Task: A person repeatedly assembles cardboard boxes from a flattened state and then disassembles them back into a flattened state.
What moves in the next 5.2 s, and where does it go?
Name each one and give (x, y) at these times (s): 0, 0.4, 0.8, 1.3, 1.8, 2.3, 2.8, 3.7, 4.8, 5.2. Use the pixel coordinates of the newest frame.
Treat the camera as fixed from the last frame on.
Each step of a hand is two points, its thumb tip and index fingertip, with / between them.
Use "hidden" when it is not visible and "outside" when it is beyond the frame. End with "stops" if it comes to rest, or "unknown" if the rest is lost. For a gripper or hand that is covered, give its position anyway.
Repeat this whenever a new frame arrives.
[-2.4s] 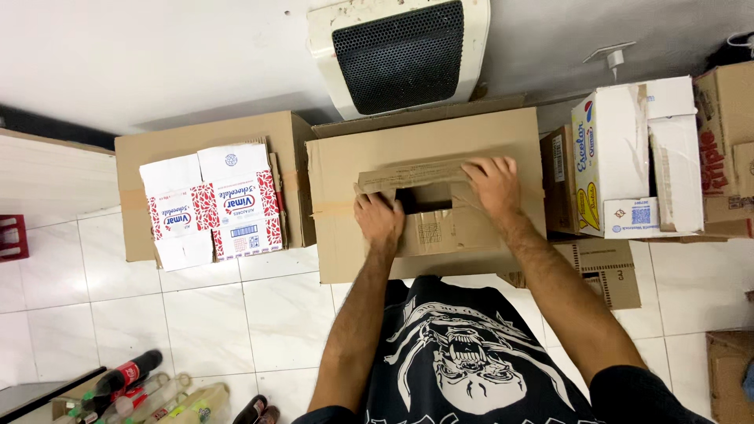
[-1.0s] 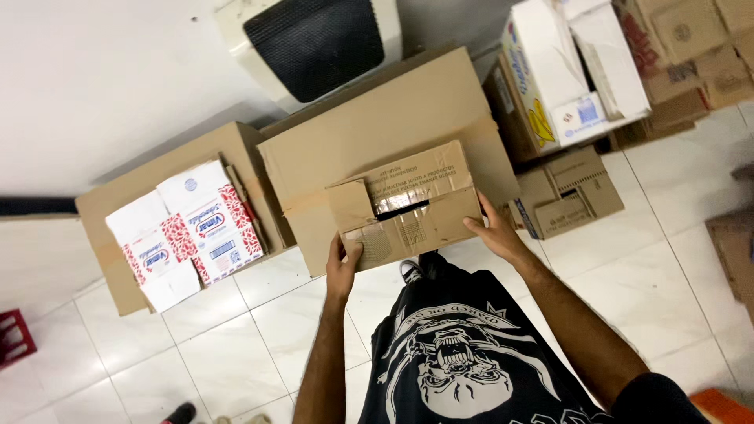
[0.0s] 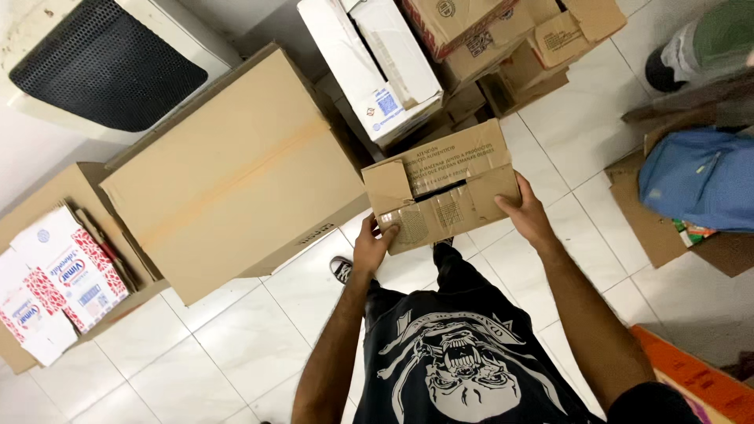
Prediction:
small brown cardboard box: (442, 186) (443, 173) (431, 167) (433, 169) (440, 170) stops
white and red Vimar box: (49, 286) (49, 286) (49, 286) (49, 286) (49, 286) (49, 286) (49, 286) (12, 303) (192, 212) (191, 202)
left hand: (399, 226)/(376, 213) (411, 205)/(386, 204) (403, 204)/(381, 204) (402, 208)/(380, 208) (380, 221)/(363, 217) (274, 285)/(269, 275) (163, 304)/(173, 301) (42, 345)/(37, 342) (215, 293)/(222, 281) (89, 253)/(69, 237)
right hand: (492, 197)/(511, 171) (489, 168)/(499, 146) (485, 167)/(486, 143) (471, 184)/(465, 157) (409, 210)/(398, 183) (287, 278)/(269, 256) (183, 305)/(170, 292) (70, 235)/(100, 229) (202, 184)/(199, 171) (226, 157)/(224, 154)

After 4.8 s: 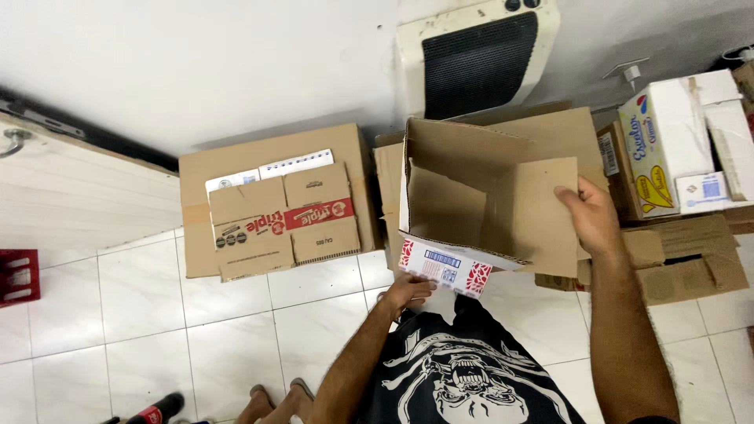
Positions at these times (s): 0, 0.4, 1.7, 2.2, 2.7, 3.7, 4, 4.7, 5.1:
white and red Vimar box: (477, 206) (499, 199) (500, 189) (485, 204) (489, 204) (496, 170) (498, 195) (486, 220) (487, 222)
left hand: (431, 285)/(428, 277) (456, 207)/(411, 185) (480, 191)/(452, 163) (487, 189)/(446, 161) (458, 183)/(441, 169) (430, 201)/(426, 180) (455, 223)/(445, 203) (477, 224)/(463, 213) (482, 216)/(440, 185)
right hand: (557, 190)/(550, 178) (581, 176)/(569, 173) (566, 124)/(556, 115) (525, 167)/(531, 168) (529, 174)/(530, 178) (610, 166)/(584, 146) (565, 185)/(556, 170) (548, 186)/(531, 186) (503, 181)/(503, 159)

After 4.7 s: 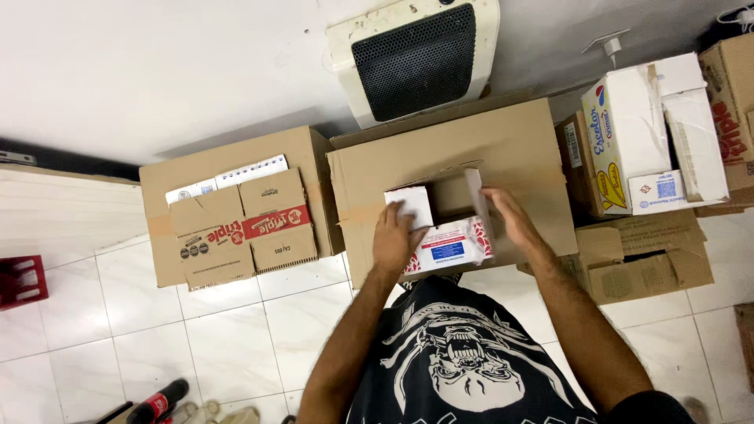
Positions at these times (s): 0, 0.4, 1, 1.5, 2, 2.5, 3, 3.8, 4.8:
white and red Vimar box: (438, 224) (440, 224) (438, 228) (435, 226) (439, 231) (457, 215) (548, 269) (622, 264) (639, 256)
left hand: (427, 229)/(414, 217) (434, 220)/(390, 189) (401, 218)/(396, 201) (431, 235)/(409, 205) (427, 241)/(400, 221) (447, 227)/(420, 198) (549, 276)/(524, 230) (641, 280)/(602, 262) (649, 280)/(604, 258)
right hand: (492, 192)/(482, 188) (451, 185)/(447, 164) (459, 204)/(463, 208) (455, 226)/(455, 209) (470, 239)/(481, 230) (496, 231)/(505, 220) (613, 299)/(633, 281) (740, 270)/(737, 258) (714, 252)/(748, 228)

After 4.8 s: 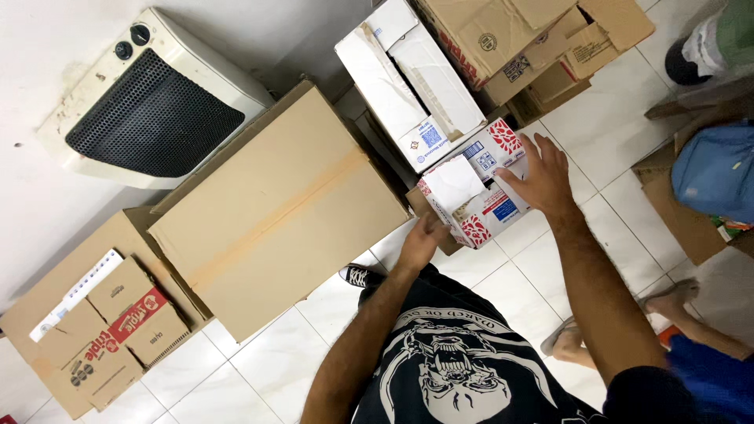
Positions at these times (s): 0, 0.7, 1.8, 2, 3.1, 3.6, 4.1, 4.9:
white and red Vimar box: (481, 185) (503, 177) stops
brown Triple box with red stripe: (112, 333) (112, 333) (119, 333) (116, 339) (204, 279) (147, 285) (177, 272) (182, 266)
left hand: (452, 225)/(428, 213) (411, 224)/(389, 209) (161, 351)/(183, 357) (167, 362)/(173, 365) (173, 304)/(179, 294) (133, 321)/(122, 274) (173, 297)/(171, 285) (211, 320)/(177, 286)
right hand: (500, 170)/(521, 134) (420, 207)/(420, 164) (169, 334)/(164, 320) (149, 326)/(151, 311) (260, 227)/(265, 226) (235, 252)/(227, 258) (224, 205)/(208, 194) (207, 194)/(173, 181)

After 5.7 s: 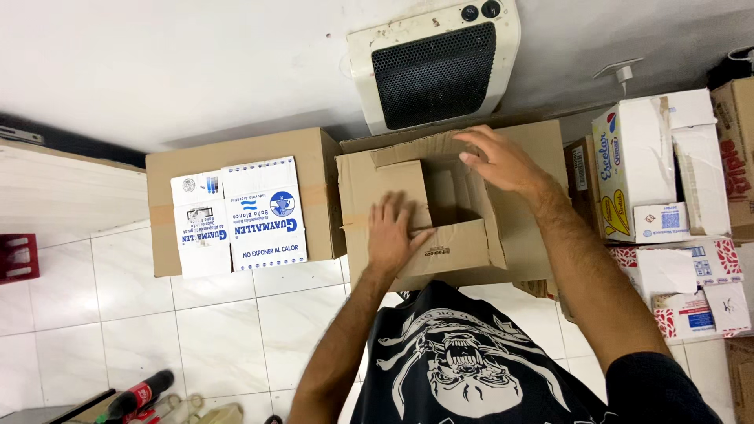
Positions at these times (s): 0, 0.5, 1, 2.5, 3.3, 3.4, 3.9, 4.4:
brown Triple box with red stripe: (434, 206) (425, 209) (424, 211) (438, 196) (438, 226) (436, 226) (432, 226) (422, 234)
left hand: (436, 232)/(412, 213) (414, 213)/(380, 185) (410, 221)/(382, 190) (379, 218)/(381, 207) (444, 302)/(435, 268) (443, 290)/(425, 279) (430, 223)/(395, 193) (381, 227)/(368, 214)
right hand: (464, 154)/(456, 137) (445, 176)/(449, 167) (452, 177)/(453, 163) (496, 179)/(498, 165) (442, 237)/(468, 195) (457, 231)/(475, 197) (443, 200)/(447, 152) (444, 212)/(438, 202)

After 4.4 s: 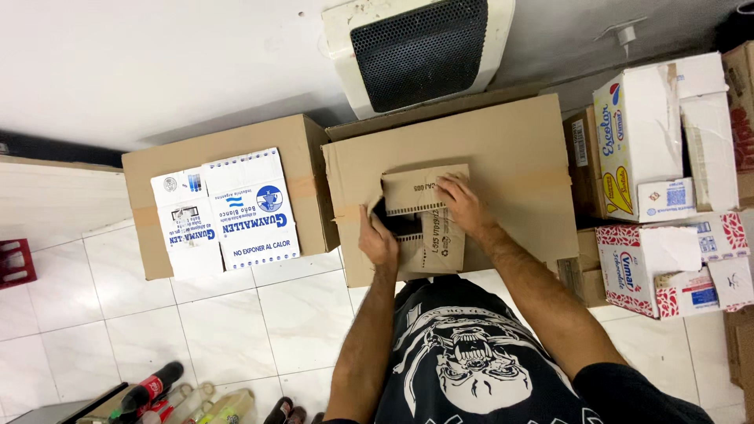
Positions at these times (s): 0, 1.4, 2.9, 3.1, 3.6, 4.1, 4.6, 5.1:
brown Triple box with red stripe: (418, 221) (743, 283) outside outside outside hidden hidden hidden
white and blue Guaymallen box: (225, 213) (225, 213) (225, 213) (225, 213) (225, 213) (225, 213) (242, 209) (285, 243)
left hand: (376, 217)/(362, 204) (656, 317)/(622, 261) outside outside/(749, 113) (680, 207)/(614, 184) (337, 246)/(321, 253) (298, 243)/(299, 250) (322, 295)/(310, 296)
right hand: (441, 197)/(434, 187) outside outside outside (735, 227)/(741, 187) (412, 255)/(392, 233) (358, 253)/(347, 239) (353, 181)/(357, 172)

